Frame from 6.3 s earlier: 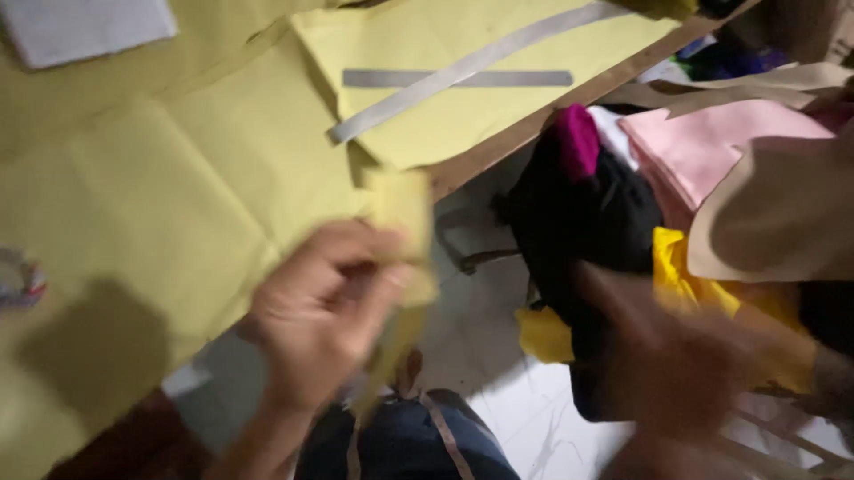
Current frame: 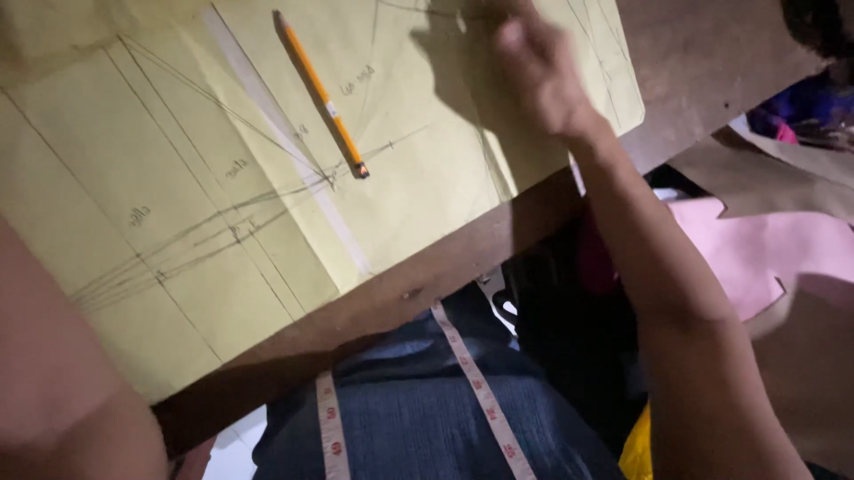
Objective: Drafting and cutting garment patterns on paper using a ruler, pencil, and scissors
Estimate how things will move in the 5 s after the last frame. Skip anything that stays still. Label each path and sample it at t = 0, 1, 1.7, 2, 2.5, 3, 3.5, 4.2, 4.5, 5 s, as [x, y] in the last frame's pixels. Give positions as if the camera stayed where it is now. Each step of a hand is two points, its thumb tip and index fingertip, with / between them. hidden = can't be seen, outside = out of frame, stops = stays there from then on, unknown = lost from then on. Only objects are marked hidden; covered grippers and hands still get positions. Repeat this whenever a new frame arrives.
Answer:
pink measuring tape: [480, 389] hidden hidden hidden [419, 347] [554, 346] [485, 246] [535, 210] [552, 192] [567, 184]
left hand: [46, 40]/[25, 40] [266, 112]/[227, 80] [296, 133]/[282, 110] [282, 105]/[284, 88] [282, 101]/[284, 95] [483, 318]/[488, 320] [352, 49]/[365, 52] [553, 161]/[556, 166] [545, 164]/[561, 166] [555, 187]/[578, 167]

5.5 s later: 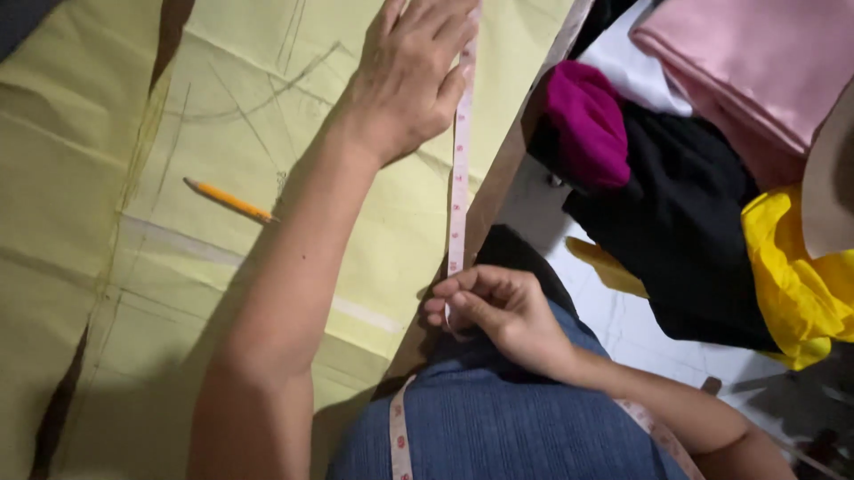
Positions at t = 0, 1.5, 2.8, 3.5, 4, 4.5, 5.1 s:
orange pencil: [251, 211] [251, 211] [251, 211] [185, 15] hidden hidden [394, 94]
pink measuring tape: [460, 167] [454, 142] [536, 211] stops
straight metal ruler: outside outside hidden hidden hidden hidden [351, 240]
left hand: [468, 66]/[478, 28] [469, 79]/[482, 12] [17, 198]/[64, 209] [204, 371]/[191, 365] [191, 372]/[174, 371] [358, 313]/[354, 295] [360, 288]/[324, 290]
right hand: [453, 296]/[439, 296] [439, 293]/[424, 290] [491, 221]/[471, 208] outside unknown

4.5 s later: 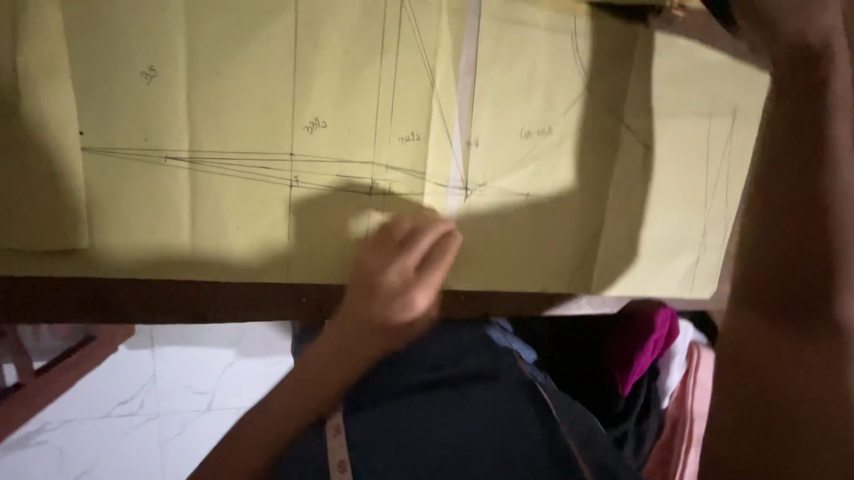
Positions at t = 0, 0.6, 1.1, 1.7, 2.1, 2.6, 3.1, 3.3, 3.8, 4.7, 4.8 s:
left hand: [443, 250]/[459, 241] [468, 243]/[465, 214] [496, 259]/[480, 206] [490, 257]/[479, 208] [486, 253]/[482, 211] [492, 254]/[484, 213] [490, 256]/[481, 214] [498, 255]/[488, 204] [495, 257]/[486, 209] [503, 256]/[498, 208] [522, 259]/[519, 209]
right hand: outside [592, 243]/[606, 198] [610, 219]/[616, 207] [607, 223]/[613, 207] [610, 223]/[616, 209] [609, 228]/[616, 209] [606, 239]/[616, 206] [608, 238]/[619, 210] [607, 226]/[612, 209] stops

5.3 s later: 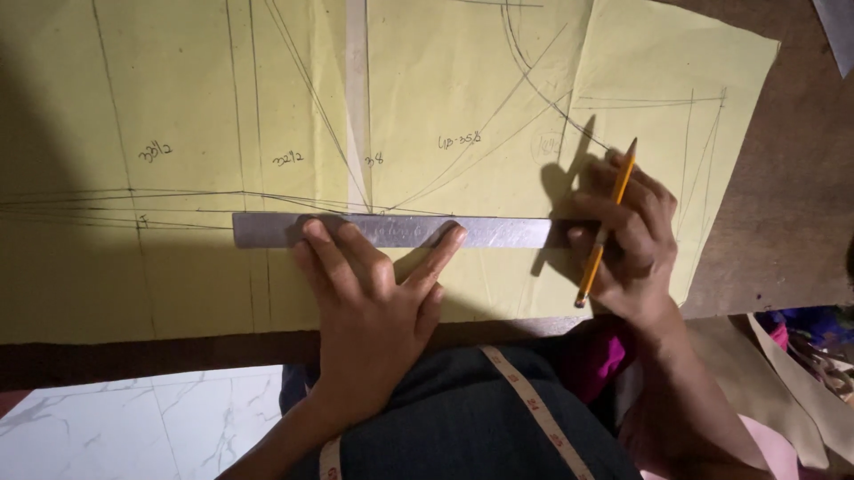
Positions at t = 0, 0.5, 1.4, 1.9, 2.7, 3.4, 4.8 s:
orange pencil: [606, 223] [601, 224] [599, 225] [597, 227] [377, 177] [691, 219] [563, 215]
straight metal ruler: [407, 232] [411, 228] [408, 229] [411, 233] [398, 235] [412, 231] [431, 241]
left hand: [448, 288]/[459, 231] [449, 285]/[461, 232] [448, 283]/[459, 230] [450, 282]/[461, 226] [436, 273]/[459, 222] [439, 284]/[456, 226] [422, 283]/[402, 210]
right hand: [577, 234]/[581, 200] [571, 232]/[577, 212] [571, 235]/[575, 217] [571, 235]/[580, 211] [345, 214]/[321, 185] [628, 214]/[619, 220] [535, 239]/[526, 218]

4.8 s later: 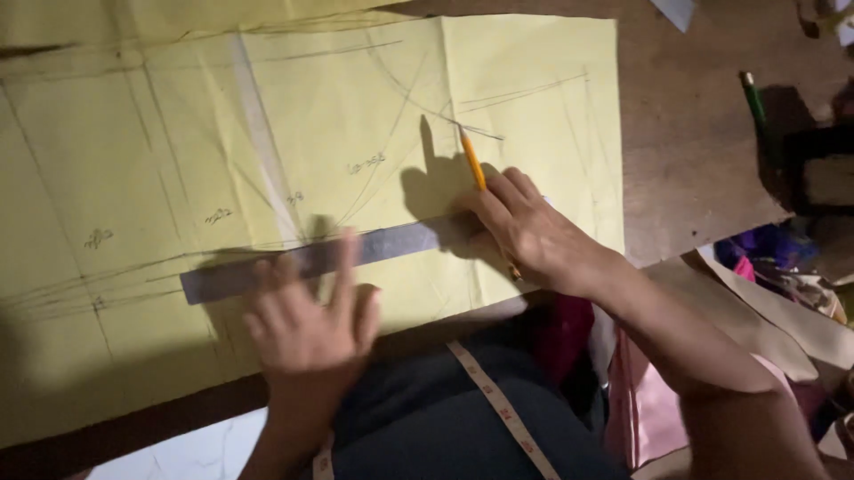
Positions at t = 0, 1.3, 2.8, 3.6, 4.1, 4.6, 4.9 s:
orange pencil: [488, 200] [585, 194] [591, 184] [601, 171] [670, 237] [760, 323] [760, 288]
pink measuring tape: [504, 407] [504, 407] [504, 407] [504, 407] [425, 448] [531, 290] [398, 329]
straight metal ruler: [367, 248] [752, 103] stops
left hand: [380, 292]/[343, 231] [289, 171]/[298, 151] [284, 166]/[299, 152] [287, 160]/[302, 149] [300, 170]/[312, 153] [341, 318]/[372, 321] outside/[12, 322]
right hand: [472, 228]/[458, 211] [560, 186]/[569, 177] [578, 170]/[584, 173] [580, 164]/[585, 160] [470, 450]/[422, 392] [678, 348]/[692, 350] [690, 339]/[704, 319]

